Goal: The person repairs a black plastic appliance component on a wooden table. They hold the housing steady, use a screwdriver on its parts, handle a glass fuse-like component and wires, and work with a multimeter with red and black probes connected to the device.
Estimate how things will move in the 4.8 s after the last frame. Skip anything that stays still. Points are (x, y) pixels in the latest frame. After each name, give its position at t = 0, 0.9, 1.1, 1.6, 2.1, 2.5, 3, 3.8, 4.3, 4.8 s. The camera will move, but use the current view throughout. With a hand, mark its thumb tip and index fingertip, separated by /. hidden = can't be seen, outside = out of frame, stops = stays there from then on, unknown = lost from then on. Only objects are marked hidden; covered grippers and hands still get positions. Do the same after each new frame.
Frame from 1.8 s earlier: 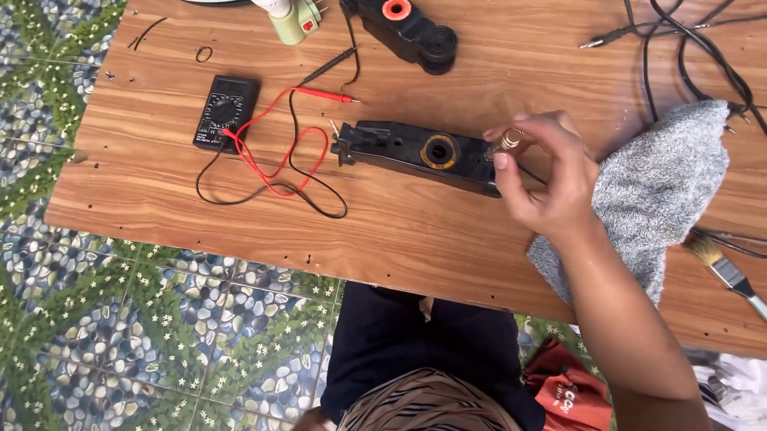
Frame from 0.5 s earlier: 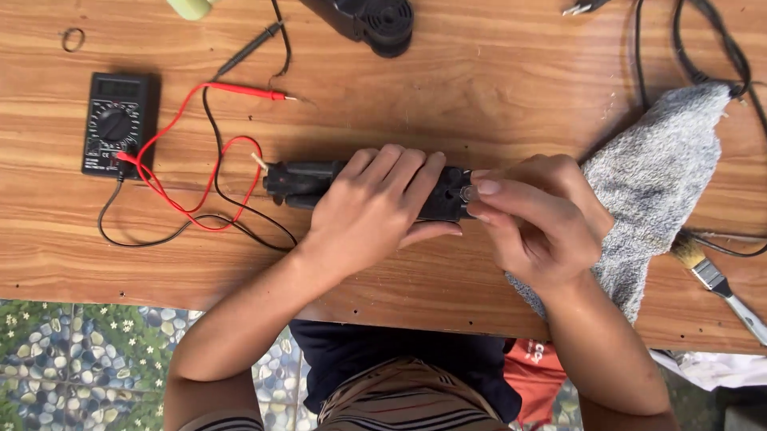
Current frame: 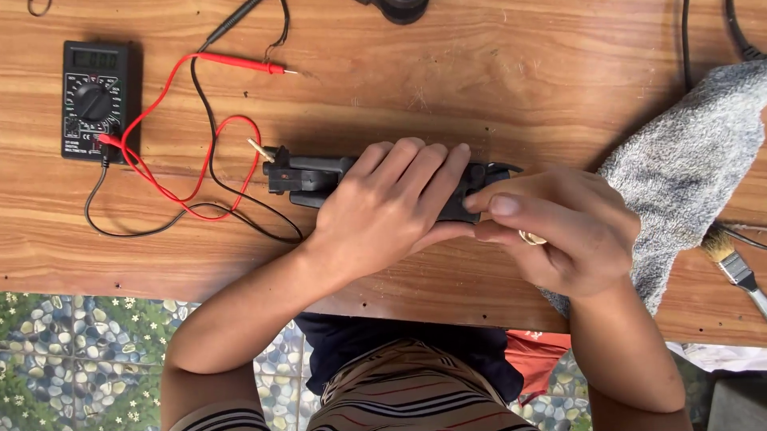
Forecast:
clear-handled tester screwdriver: (509, 224) (495, 208) (527, 217) (515, 230) (520, 218) (505, 213) (498, 235) (516, 222) (530, 215) (540, 218)
left hand: (468, 223)/(458, 142) (477, 229)/(462, 143) (477, 231)/(463, 146) (478, 232)/(464, 150) (476, 231)/(468, 149) (476, 229)/(467, 148) (468, 230)/(468, 151) (458, 229)/(466, 146) (457, 229)/(461, 158) (460, 230)/(462, 159)
right hand: (475, 229)/(501, 206) (514, 232)/(529, 227) (515, 244)/(564, 211) (496, 253)/(526, 229) (489, 235)/(536, 201) (478, 224)/(505, 203) (462, 241)/(498, 220) (473, 238)/(519, 210) (523, 231)/(557, 191) (544, 233)/(567, 198)

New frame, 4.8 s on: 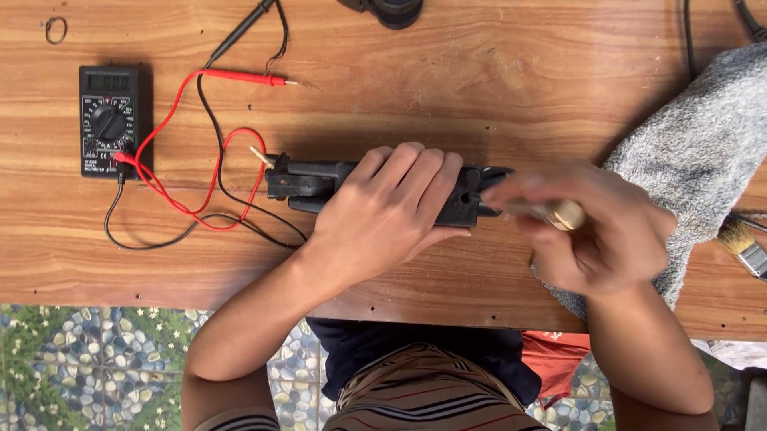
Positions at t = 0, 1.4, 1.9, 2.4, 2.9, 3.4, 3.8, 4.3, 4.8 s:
clear-handled tester screwdriver: (527, 208) (551, 230) (552, 225) (525, 225) (531, 192) (527, 202) (524, 210) (499, 256) (499, 252)
left hand: (455, 225)/(451, 154) (458, 235)/(453, 158) (464, 228)/(452, 149) (461, 230)/(455, 151) (464, 230)/(453, 153) (461, 227)/(458, 148) (469, 235)/(454, 150) (462, 245)/(453, 164) (456, 246)/(449, 162)
right hand: (531, 223)/(553, 188) (533, 240)/(557, 209) (512, 235)/(531, 202) (489, 233)/(513, 200) (493, 209)/(563, 166) (484, 216)/(494, 208) (492, 277)/(528, 218) (510, 284)/(532, 281) (507, 296)/(531, 283)

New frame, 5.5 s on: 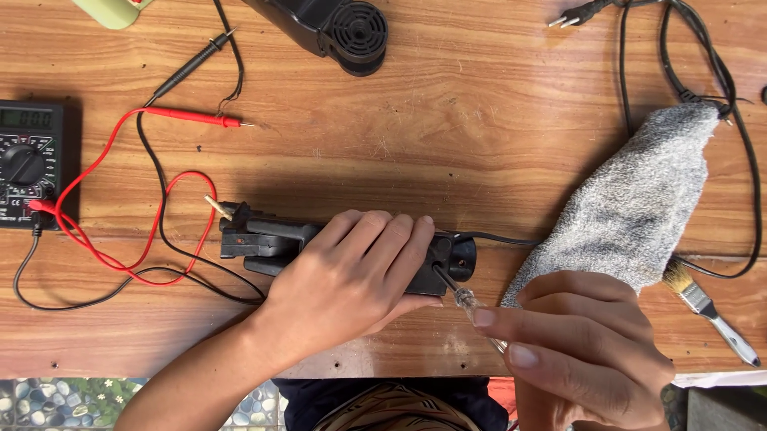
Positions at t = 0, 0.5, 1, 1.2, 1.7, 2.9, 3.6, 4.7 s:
clear-handled tester screwdriver: (482, 320) (481, 330) (496, 352) (496, 352) (496, 352) (496, 352) hidden (518, 280)
black plastic housing with yellow ring: (348, 251) (345, 254) (349, 261) (352, 261) (345, 264) (332, 253) (328, 257) (357, 252)
left hand: (431, 296)/(422, 215) (431, 306)/(422, 220) (431, 312)/(424, 229) (435, 313)/(427, 226) (439, 315)/(423, 228) (424, 289)/(420, 206) (396, 280)/(428, 214) (443, 292)/(428, 214)
right hand: (494, 375)/(523, 356) (513, 387)/(536, 380) (523, 381)/(539, 395) (534, 398)/(553, 408) (748, 367)/(670, 364) outside/(676, 410) outside/(645, 417) (509, 291)/(532, 257)

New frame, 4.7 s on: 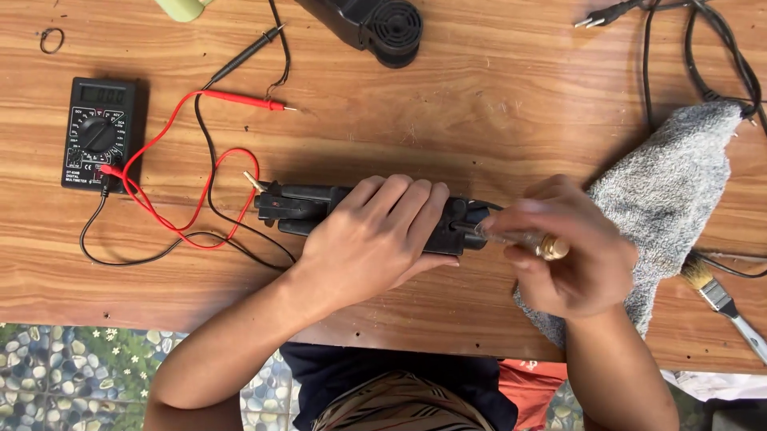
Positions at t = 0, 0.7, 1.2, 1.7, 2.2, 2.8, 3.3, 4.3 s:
clear-handled tester screwdriver: (515, 237) (493, 232) (506, 249) (495, 259) (483, 255) (485, 263) (512, 236) (474, 246)
black plastic housing with yellow ring: (372, 215) (379, 214) (379, 217) (378, 219) (377, 216) (380, 214) (393, 218) (383, 193)
left hand: (450, 258)/(438, 182) (455, 250)/(441, 178) (455, 256)/(441, 183) (455, 261)/(439, 186) (452, 261)/(437, 186) (452, 259)/(437, 184) (456, 264)/(438, 184) (22, 40)/(18, 42)
right hand: (508, 250)/(530, 215) (500, 240)/(518, 218) (489, 270)/(535, 237) (493, 261)/(498, 249) (475, 261)/(481, 228) (490, 270)/(500, 257) (514, 241)/(547, 215) (459, 241)/(495, 220)

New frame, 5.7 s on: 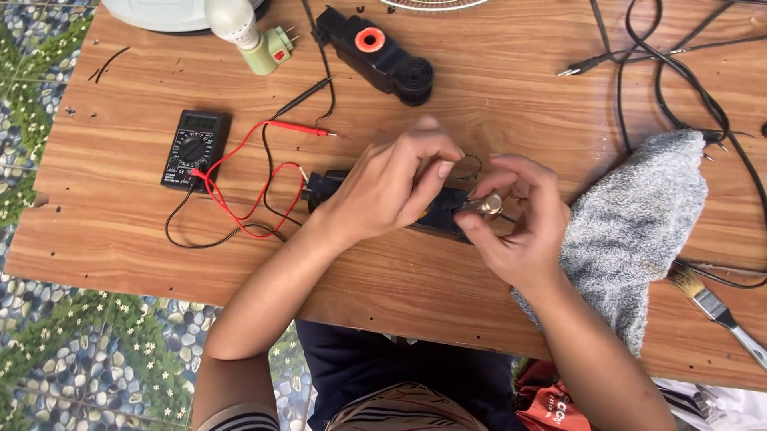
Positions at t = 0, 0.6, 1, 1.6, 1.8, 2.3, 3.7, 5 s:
clear-handled tester screwdriver: (477, 206) (512, 161) stops
short curled black wire: (469, 163) (527, 129) (533, 114) (527, 116) (528, 118) (530, 120) (542, 116) (515, 126)
black plastic housing with yellow ring: (395, 204) (395, 204) (405, 198) (415, 187) stops
left hand: (444, 157)/(457, 144) (508, 142)/(514, 128) (518, 138)/(515, 112) (515, 132)/(503, 134) (502, 140)/(502, 136) (519, 141)/(502, 138) (510, 124)/(507, 132) (480, 127)/(478, 136)
right hand: (459, 215)/(497, 158) (531, 142)/(520, 141) (539, 134)/(532, 133) (530, 135)/(534, 134) (532, 133)/(536, 134) (528, 135)/(533, 133) (532, 129)/(531, 124) (505, 140)/(508, 133)

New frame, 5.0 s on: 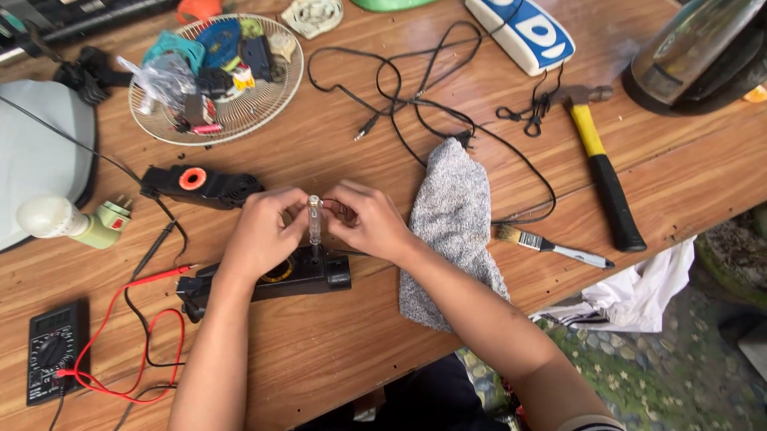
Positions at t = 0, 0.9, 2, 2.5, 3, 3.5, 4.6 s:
short curled black wire: (327, 202) (323, 192) (320, 192) (321, 199) (311, 199) (307, 202) (314, 192)
left hand: (306, 212)/(308, 220) (305, 198)/(306, 211) (310, 200)/(312, 202) (311, 209)/(310, 209) (306, 198)/(302, 198) (305, 200)/(302, 201) (309, 203)/(311, 204)
right hand: (326, 215)/(326, 209) (340, 196)/(332, 201) (334, 202)/(334, 206) (332, 208)/(335, 213) (327, 211)/(322, 210) (327, 215)/(322, 210) (330, 208)/(328, 199)

